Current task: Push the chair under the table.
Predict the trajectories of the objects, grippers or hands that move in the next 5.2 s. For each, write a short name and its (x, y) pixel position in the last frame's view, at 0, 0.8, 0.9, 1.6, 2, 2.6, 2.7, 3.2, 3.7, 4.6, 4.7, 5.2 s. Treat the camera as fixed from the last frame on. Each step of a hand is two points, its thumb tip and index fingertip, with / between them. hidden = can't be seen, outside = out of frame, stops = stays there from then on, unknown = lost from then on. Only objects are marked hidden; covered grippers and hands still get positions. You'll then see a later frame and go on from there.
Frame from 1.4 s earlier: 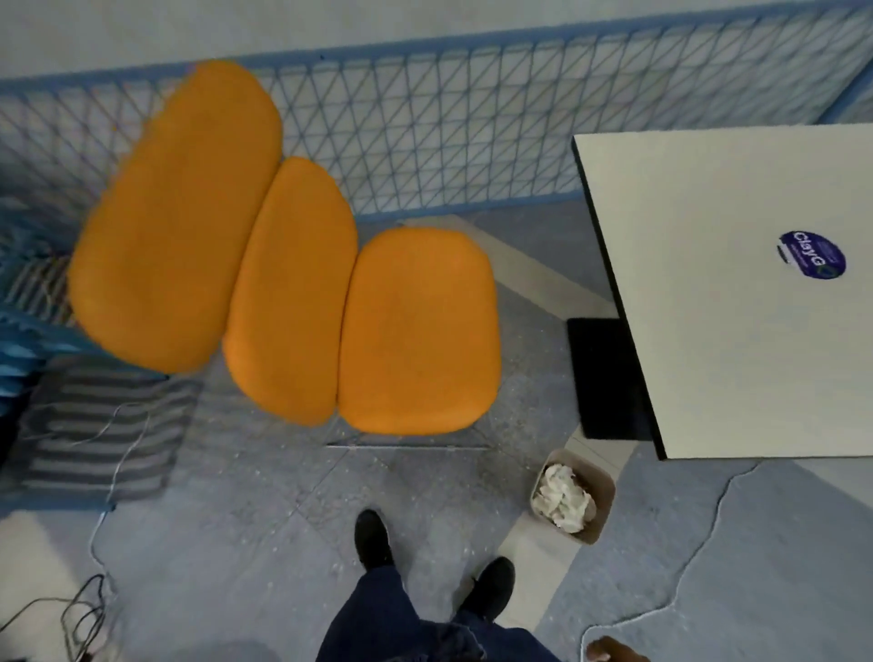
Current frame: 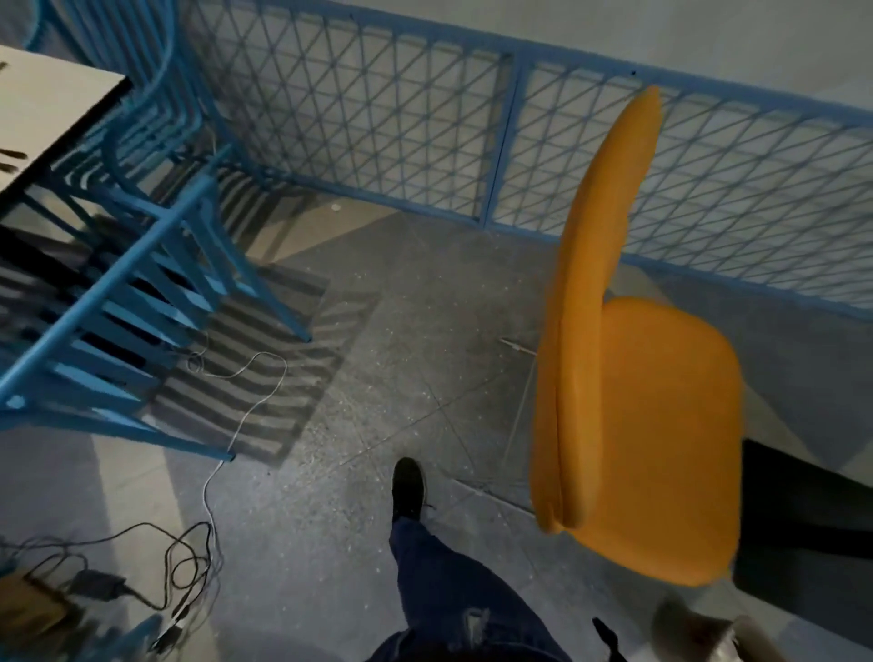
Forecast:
orange padded chair: (607, 403) (607, 403) (607, 403) (607, 403) (607, 403) (606, 350) (605, 355) (612, 359) (690, 385) (851, 466) (872, 473) outside

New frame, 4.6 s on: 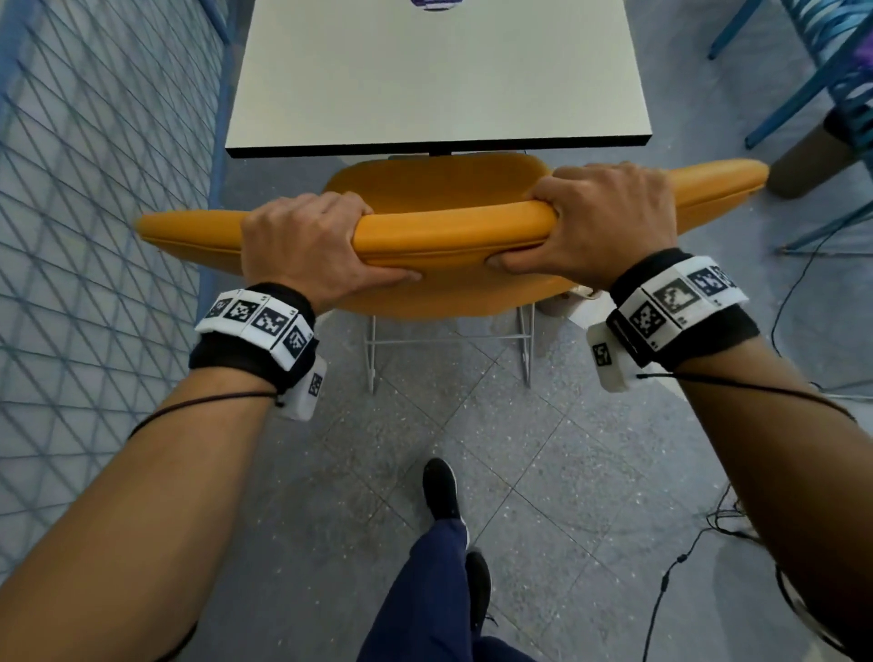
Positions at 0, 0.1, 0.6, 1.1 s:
orange padded chair: (447, 252) (446, 233) (445, 184) (447, 190)
left hand: (422, 265)/(359, 228) (417, 235)/(357, 201) (408, 145)/(358, 126) (413, 162)/(369, 125)
right hand: (488, 259)/(531, 214) (483, 227)/(523, 185) (473, 133)/(517, 109) (478, 153)/(504, 112)

